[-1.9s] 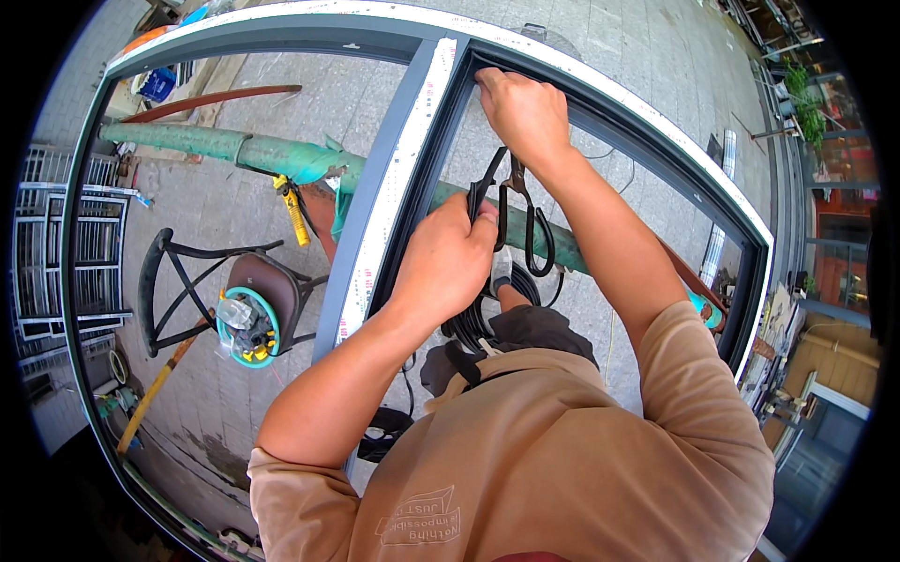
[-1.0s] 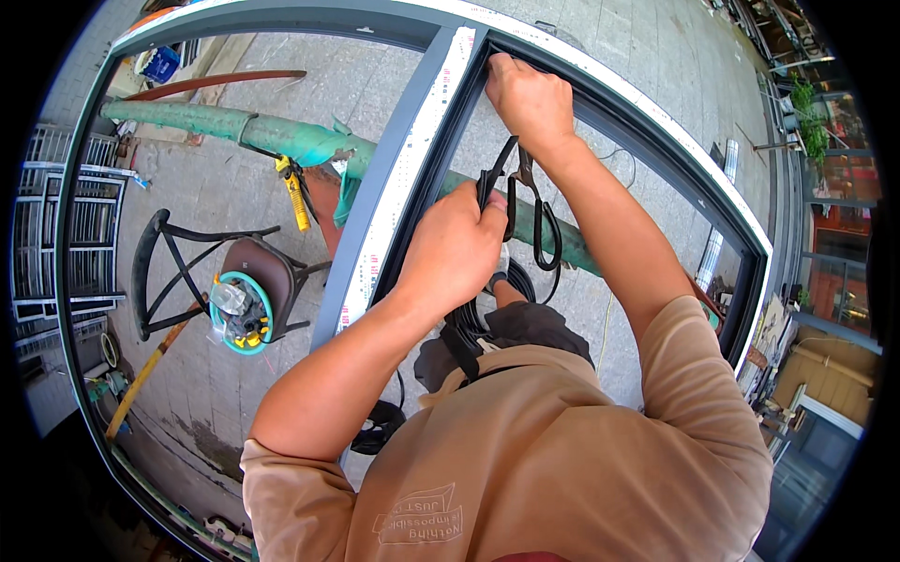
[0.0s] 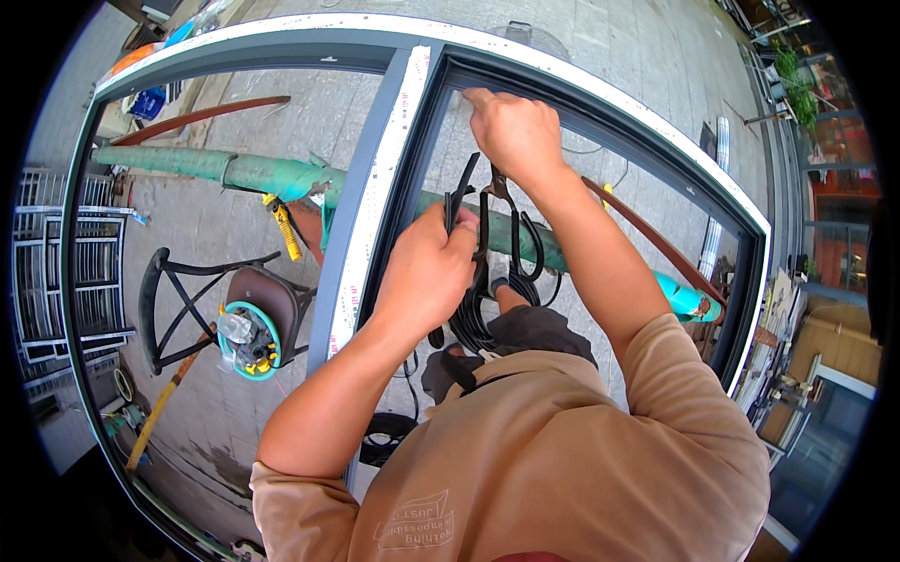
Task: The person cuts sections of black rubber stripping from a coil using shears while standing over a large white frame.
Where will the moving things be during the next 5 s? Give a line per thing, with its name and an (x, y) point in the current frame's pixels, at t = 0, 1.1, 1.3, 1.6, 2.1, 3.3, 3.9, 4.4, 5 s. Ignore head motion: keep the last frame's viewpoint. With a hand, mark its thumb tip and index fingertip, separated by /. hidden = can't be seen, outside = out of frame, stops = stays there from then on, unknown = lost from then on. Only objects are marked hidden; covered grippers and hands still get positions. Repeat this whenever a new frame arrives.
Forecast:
black-handled metal shears: (499, 204) (468, 169) (459, 160) (451, 160) (431, 143) stops
black rubber strip: (456, 201) (387, 178) (380, 178) (383, 178) (357, 170) (352, 173) (351, 178) stops
left hand: (465, 225)/(466, 232) (413, 199)/(393, 164) (410, 194)/(390, 161) (407, 195)/(385, 161) (385, 182)/(394, 173) (381, 187)/(395, 177) (380, 190)/(393, 179) (383, 190)/(397, 181) (385, 194)/(398, 184)
right hand: (480, 115)/(469, 96) (484, 173)/(457, 185) (475, 160)/(451, 175) (468, 160)/(445, 173) (440, 146)/(420, 154) (456, 149)/(433, 160) stops

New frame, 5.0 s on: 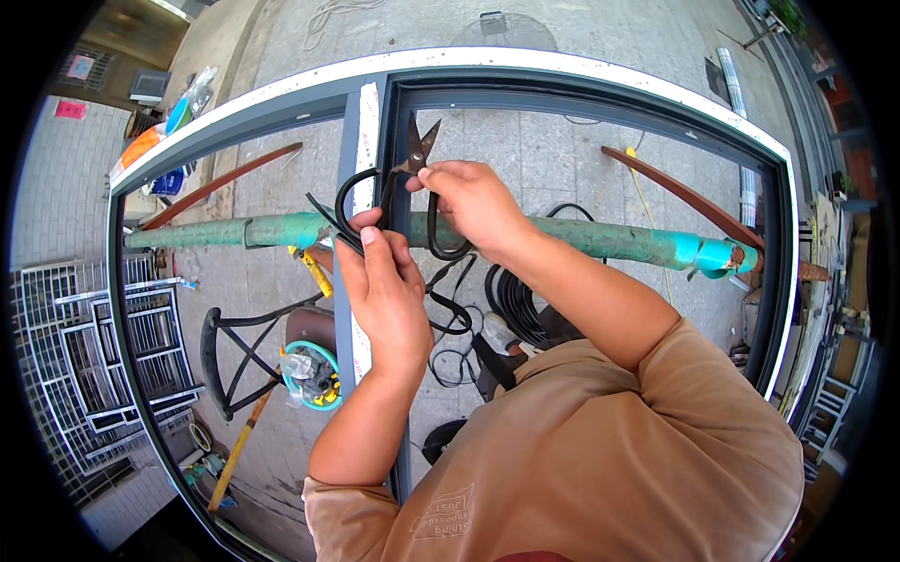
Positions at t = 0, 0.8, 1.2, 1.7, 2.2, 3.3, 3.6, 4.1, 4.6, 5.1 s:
black-handled metal shears: (412, 171) (414, 170) (434, 173) (539, 164) (561, 167) (553, 150) (538, 201) (503, 227) (601, 99) (581, 72)
black rubber strip: (336, 228) (337, 227) (357, 221) (381, 211) (428, 197) (440, 220) (493, 242) (495, 252) (545, 204) (545, 163)
left hand: (367, 229)/(379, 216) (368, 228)/(380, 215) (376, 227)/(395, 214) (400, 213)/(419, 201) (438, 212)/(446, 210) (451, 226)/(469, 231) (506, 251)/(514, 241) (512, 272)/(518, 245) (364, 446)/(343, 430) (363, 472)/(378, 464)
right hand: (427, 173)/(412, 188) (429, 173)/(415, 187) (445, 176)/(432, 189) (547, 182)/(549, 191) (559, 186)/(571, 195) (548, 189)/(545, 187) (531, 261)/(521, 237) (508, 283)/(487, 259) (580, 100)/(578, 105) (558, 74)/(558, 74)

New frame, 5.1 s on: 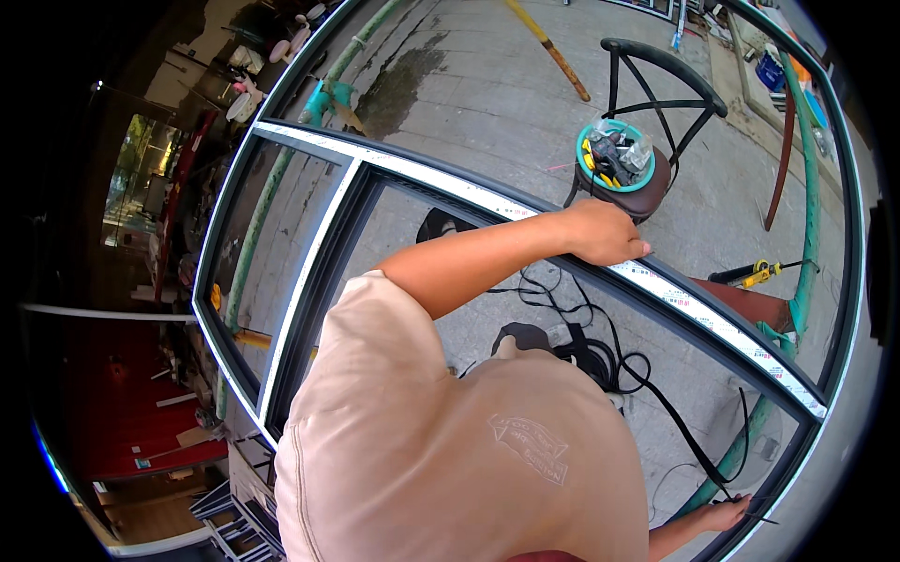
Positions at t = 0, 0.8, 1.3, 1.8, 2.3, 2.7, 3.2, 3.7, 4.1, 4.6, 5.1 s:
black rubber strip: (707, 464) (698, 461) (695, 470) (696, 460) (703, 466) (702, 465) (700, 468) (695, 456) (677, 432) (686, 441) (700, 461)
left hand: (645, 251)/(621, 253) (637, 263)/(646, 257) (631, 258)/(630, 251) (460, 145)/(433, 164) (444, 143)/(427, 167) (394, 130)/(384, 148) (376, 130)/(367, 148) (322, 125)/(296, 134) (306, 124)/(274, 135) (302, 124)/(276, 136) (316, 147)/(308, 139)
right hand: (752, 498)/(747, 496) (744, 503)/(744, 499) (741, 501)/(736, 503) (745, 499)/(742, 497) (752, 493)/(748, 494) (754, 497)/(748, 499) (755, 498)/(748, 500) (751, 497)/(746, 499) (750, 484)/(746, 486) (758, 474)/(756, 477) (758, 488)/(755, 488)

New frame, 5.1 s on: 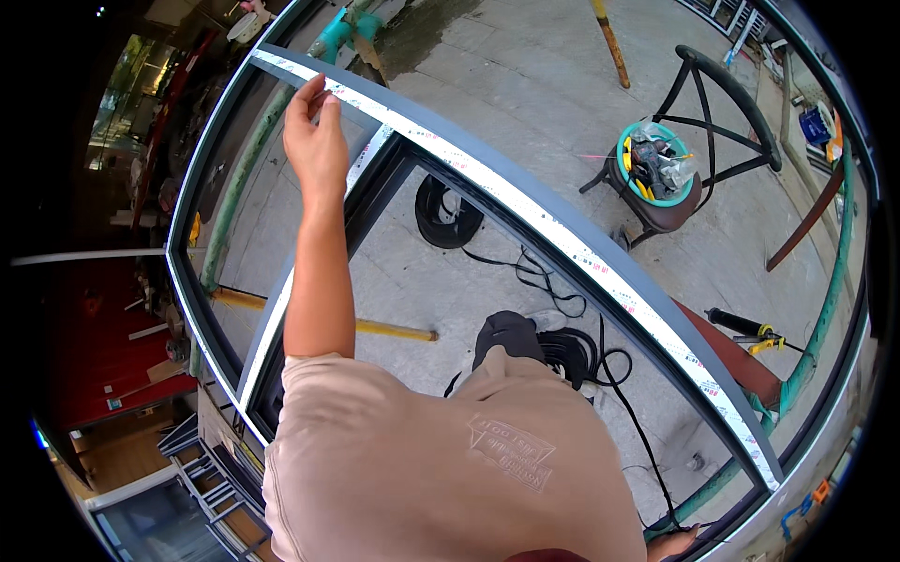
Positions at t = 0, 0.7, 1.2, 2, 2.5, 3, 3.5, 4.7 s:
black-handled metal shears: hidden (688, 541) (701, 531) (685, 527) (692, 534) (704, 529) (642, 555) (731, 539)
black rubber strip: (661, 485) (667, 505) (680, 507) (703, 506) (715, 523) (753, 529) (758, 536) (749, 355)
left hand: (334, 98)/(324, 83) (663, 481)/(670, 483) (685, 477)/(689, 477) (704, 516)/(693, 513) (727, 535)/(719, 531) (769, 552)/(767, 547) unknown
right hand: (704, 526)/(702, 524) (695, 531)/(693, 528) (694, 513)/(692, 514) (677, 517)/(675, 514) (687, 524)/(688, 518) (691, 525)/(700, 518) (629, 547)/(634, 542) (722, 546)/(714, 543)

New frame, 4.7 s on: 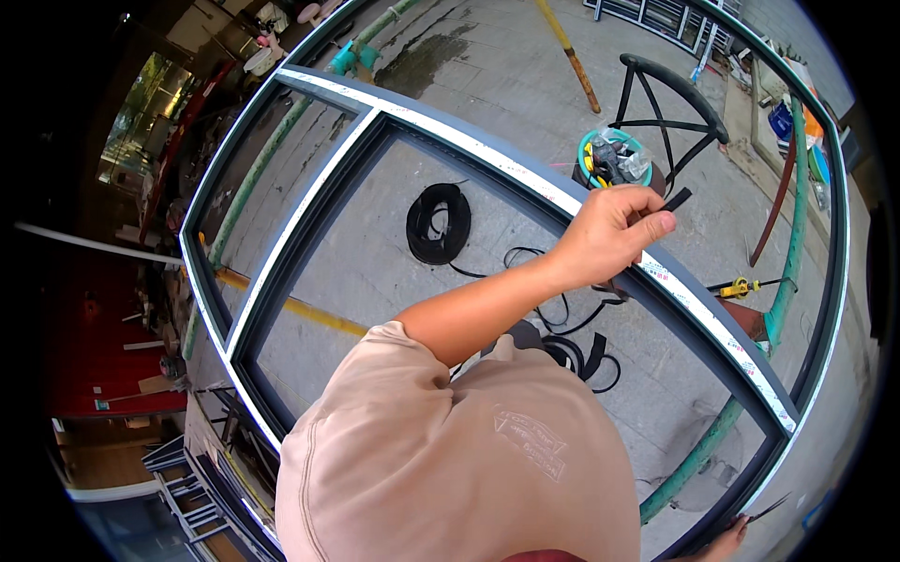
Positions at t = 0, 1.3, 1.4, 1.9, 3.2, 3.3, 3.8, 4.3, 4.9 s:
black-handled metal shears: (752, 518) (443, 225) (431, 224) (394, 192) (416, 218) (390, 211) (380, 227) (378, 250) (402, 213)
black rubber strip: (672, 204) (367, 197) (356, 196) (300, 211) (319, 214) (311, 196) (320, 234) (331, 222) (282, 202)
left hand: (679, 222)/(668, 231) (375, 201)/(378, 197) (363, 200)/(365, 197) (293, 183)/(305, 179) (319, 182)/(326, 166) (321, 184)/(336, 168) (327, 226)/(360, 217) (335, 217)/(353, 229) (294, 191)/(323, 184)
right hand: (743, 527)/(732, 528) (444, 240)/(440, 260) (431, 236)/(427, 257) (391, 202)/(383, 215) (401, 226)/(398, 236) (382, 220)/(370, 230) (392, 247)/(379, 252) (401, 261)/(402, 272) (407, 226)/(396, 221)

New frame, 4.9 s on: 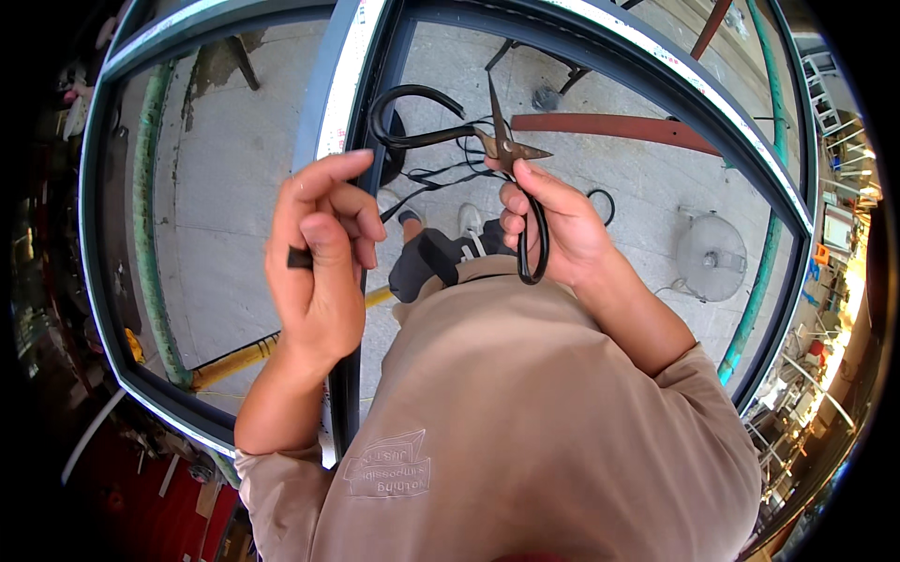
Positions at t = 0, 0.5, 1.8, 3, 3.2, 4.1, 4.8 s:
black-handled metal shears: (499, 148) (414, 102) (397, 100) (394, 106) (389, 102) (402, 119) (386, 104)
black rubber strip: (301, 259) (356, 273) (349, 303) (345, 307) (344, 308) (344, 305) (296, 241)
left hand: (330, 215)/(361, 160) (316, 273)/(352, 209) (321, 287)/(348, 233) (331, 289)/(342, 242) (327, 288)/(342, 243) (320, 285)/(341, 241) (316, 189)/(322, 189)
right hand: (526, 164)/(491, 164) (439, 115)/(405, 117) (417, 107)/(391, 116) (417, 105)/(394, 122) (410, 102)/(385, 119) (424, 117)/(401, 137) (409, 103)/(386, 120)

